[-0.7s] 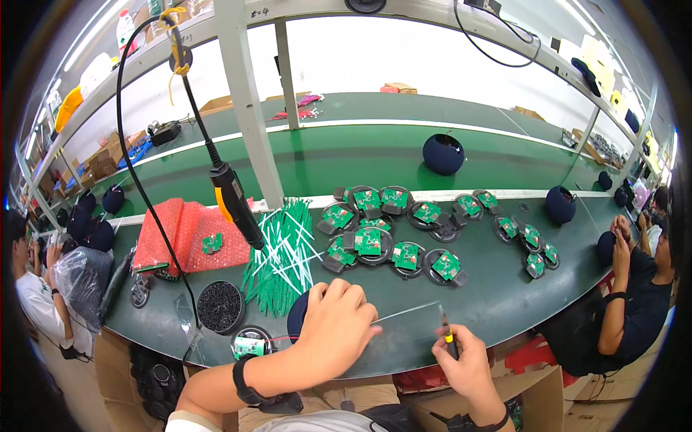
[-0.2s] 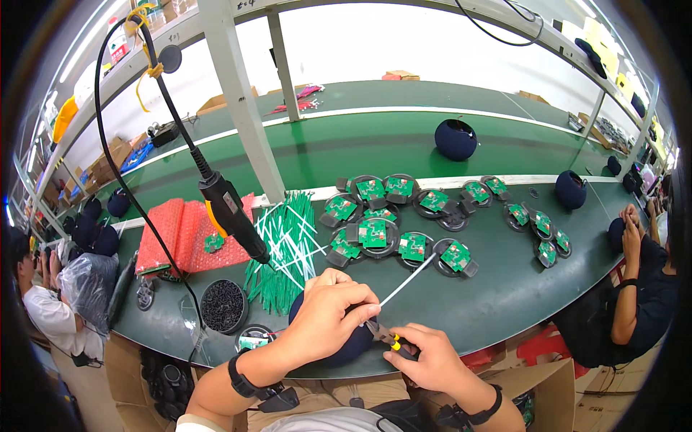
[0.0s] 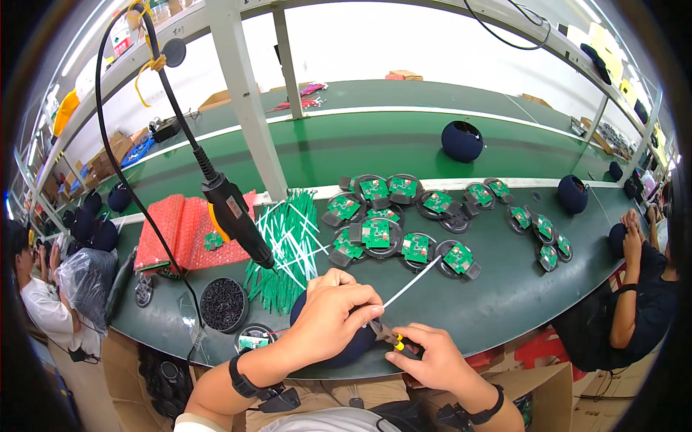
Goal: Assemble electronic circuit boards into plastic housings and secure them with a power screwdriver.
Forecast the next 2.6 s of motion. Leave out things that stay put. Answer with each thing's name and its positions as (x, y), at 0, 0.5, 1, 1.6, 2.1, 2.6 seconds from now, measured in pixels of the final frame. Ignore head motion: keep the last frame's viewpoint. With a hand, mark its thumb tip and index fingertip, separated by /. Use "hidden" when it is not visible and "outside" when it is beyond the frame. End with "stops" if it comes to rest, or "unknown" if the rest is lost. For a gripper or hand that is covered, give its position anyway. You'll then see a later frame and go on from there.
yellow-handled cutting pliers: (395, 340) (396, 339) (408, 340) (431, 248) (445, 142) (386, 261)
navy spherical speaker housing: (332, 327) (324, 322) (303, 324) (359, 237) (431, 150) (415, 150)
white cable tie tail: (411, 283) (415, 286) (408, 252) (290, 334) (335, 371) hidden
left hand: (380, 313)/(377, 309) (385, 312)/(383, 309) (383, 294)/(381, 294) (279, 363)/(283, 360) (306, 384)/(308, 374) (254, 278)/(255, 273)
right hand: (388, 358)/(393, 335) (388, 354)/(390, 332) (393, 352)/(395, 326) (409, 274)/(421, 242) (444, 157)/(452, 140) (378, 277)/(383, 258)

